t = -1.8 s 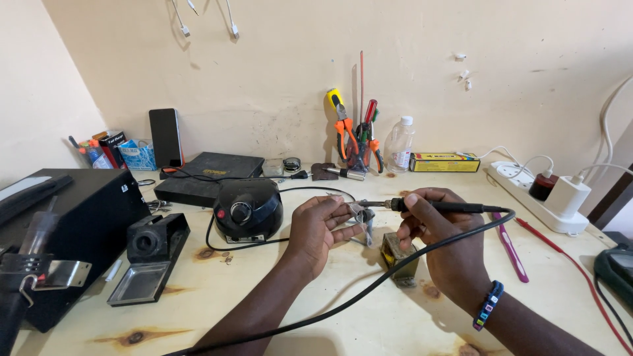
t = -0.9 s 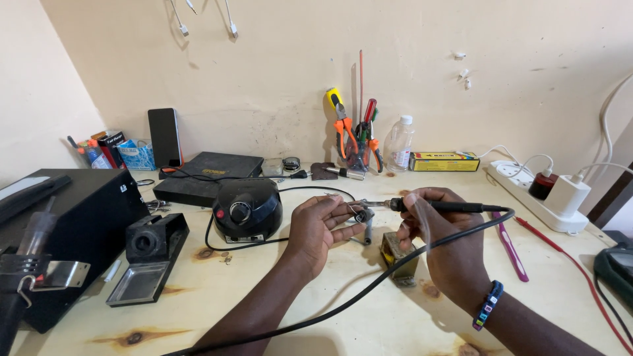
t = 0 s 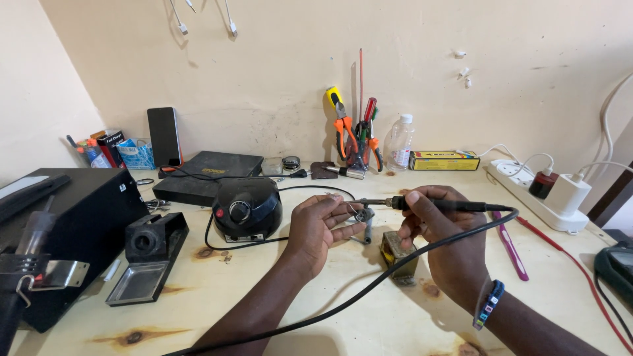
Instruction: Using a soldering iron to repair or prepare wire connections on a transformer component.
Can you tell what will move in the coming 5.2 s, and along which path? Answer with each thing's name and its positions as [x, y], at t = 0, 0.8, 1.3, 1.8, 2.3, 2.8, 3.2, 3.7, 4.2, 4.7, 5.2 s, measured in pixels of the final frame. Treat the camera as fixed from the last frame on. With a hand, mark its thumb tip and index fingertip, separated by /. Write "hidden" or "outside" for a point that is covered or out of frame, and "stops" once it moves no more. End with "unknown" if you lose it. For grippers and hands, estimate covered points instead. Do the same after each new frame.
black soldering iron: [425, 205] [424, 204] [424, 204] [424, 204] [428, 204] [425, 204] [425, 204] [433, 202] [447, 195] [419, 201] [406, 205]
small round black connector with wire: [360, 215] [361, 215] [361, 215] [361, 215] [362, 215] [362, 215] [362, 215] [363, 216] [370, 217] [369, 210] [373, 214]
left hand: [339, 197]/[338, 202] [342, 199]/[342, 201] [341, 198]/[341, 201] [340, 197]/[341, 201] [340, 197]/[337, 201] [342, 196]/[341, 201] [341, 197]/[342, 201] [340, 198]/[343, 202] [350, 200]/[350, 207] [342, 195]/[342, 201] [348, 196]/[348, 201]
right hand: [410, 196]/[405, 199] [409, 197]/[407, 201] [408, 196]/[406, 201] [409, 196]/[408, 200] [413, 195]/[411, 200] [410, 196]/[411, 200] [410, 195]/[410, 199] [416, 192]/[414, 198] [425, 186]/[427, 180] [393, 218]/[397, 199] [381, 227]/[386, 198]

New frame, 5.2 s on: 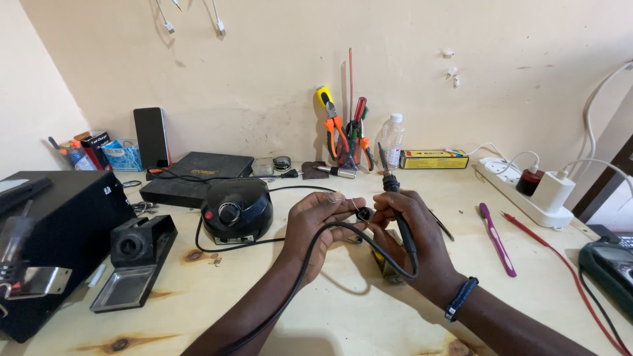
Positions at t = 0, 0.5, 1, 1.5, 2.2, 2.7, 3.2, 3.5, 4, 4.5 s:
black soldering iron: [397, 205] [417, 192] [416, 196] [424, 188] [426, 202] [424, 201] [423, 201] [421, 202] [419, 205] [415, 207]
small coil of solder wire: [338, 199] [338, 199] [357, 209] [348, 204] [321, 195] [335, 203] [343, 211] stops
small round black connector with wire: [364, 214] [375, 215] [384, 213] [377, 212] [351, 206] [354, 210] [361, 216] stops
left hand: [339, 197]/[340, 201] [341, 195]/[341, 200] [365, 208]/[367, 212] [352, 206]/[353, 208] [323, 194]/[329, 194] [336, 202]/[333, 207] [347, 207]/[344, 218] stops
right hand: [372, 227]/[376, 198] [390, 211]/[399, 182] [386, 217]/[394, 187] [400, 200]/[401, 186] [411, 203]/[404, 195] [412, 195]/[405, 197] [415, 198]/[405, 210] [413, 200]/[403, 209] [408, 200]/[403, 215] [402, 202]/[402, 214]

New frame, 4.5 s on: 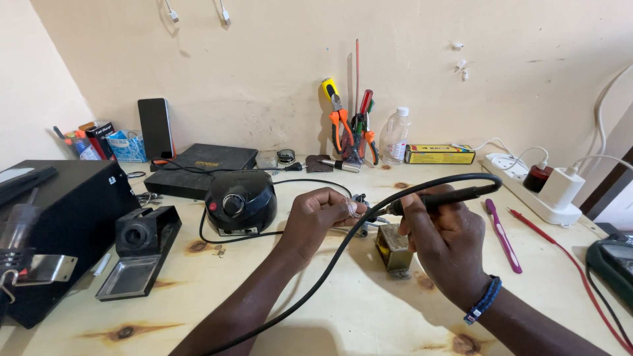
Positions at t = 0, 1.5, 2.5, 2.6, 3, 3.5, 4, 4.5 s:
black soldering iron: [423, 202] [448, 193] [442, 204] [441, 203] [436, 208] [436, 208] [441, 205] [444, 207]
small coil of solder wire: [352, 208] [375, 223] [377, 222] [376, 221] [375, 222] [374, 224] [370, 217] [369, 218]
small round black connector with wire: [368, 215] [387, 218] stops
left hand: [355, 202]/[349, 215] [381, 221]/[382, 226] [373, 220]/[377, 222] [374, 220]/[378, 222] [375, 221]/[377, 223] [373, 224]/[375, 224] [372, 216]/[377, 213] [369, 218]/[373, 215]
right hand: [409, 196]/[410, 209] [434, 188]/[429, 197] [433, 203]/[425, 217] [432, 204]/[424, 219] [433, 203]/[422, 212] [428, 202]/[419, 209] [438, 200]/[428, 210] [432, 203]/[425, 205]

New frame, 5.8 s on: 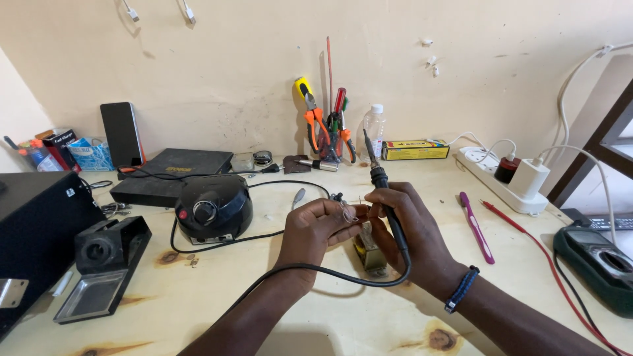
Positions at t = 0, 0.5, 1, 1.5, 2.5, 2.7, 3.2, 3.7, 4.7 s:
black soldering iron: [384, 194] [395, 185] [440, 174] [414, 204] [397, 216] [423, 187] [411, 194] [399, 218] [377, 244]
small coil of solder wire: [349, 213] [340, 210] [323, 198] [323, 200] [318, 198] stops
small round black connector with wire: [373, 211] [363, 208] [345, 204] [341, 202] [336, 200] stops
left hand: [351, 209]/[352, 214] [345, 208]/[347, 212] [324, 196]/[330, 196] [326, 195]/[330, 196] [321, 194]/[323, 190] stops
right hand: [375, 216]/[368, 194] [376, 204]/[381, 184] [442, 161]/[418, 163] [404, 195]/[393, 197] [377, 222]/[384, 204] [409, 180]/[409, 184] [389, 203]/[398, 188] [377, 220]/[387, 209] [360, 245]/[365, 239]

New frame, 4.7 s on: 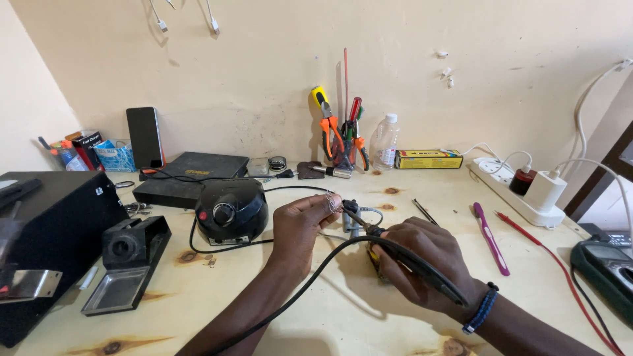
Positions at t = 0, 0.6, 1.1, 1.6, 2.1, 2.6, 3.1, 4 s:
black soldering iron: [396, 249] [395, 249] [395, 248] [416, 225] [422, 215] [421, 222] [416, 204] [92, 244]
small round black connector with wire: [350, 206] [351, 206] [351, 205] [351, 205] [352, 205] [355, 216] [353, 251] [353, 251]
left hand: [338, 198]/[338, 195] [339, 199]/[339, 195] [340, 199]/[339, 196] [336, 197]/[339, 196] [335, 195]/[339, 195] [342, 208]/[344, 207] [335, 204]/[340, 210] [332, 215]/[335, 212]
right hand: [379, 250]/[384, 244] [376, 252]/[381, 243] [380, 250]/[383, 241] [397, 227]/[406, 217] [400, 217]/[410, 210] [398, 221]/[409, 209] [397, 207]/[405, 194] [93, 253]/[81, 243]

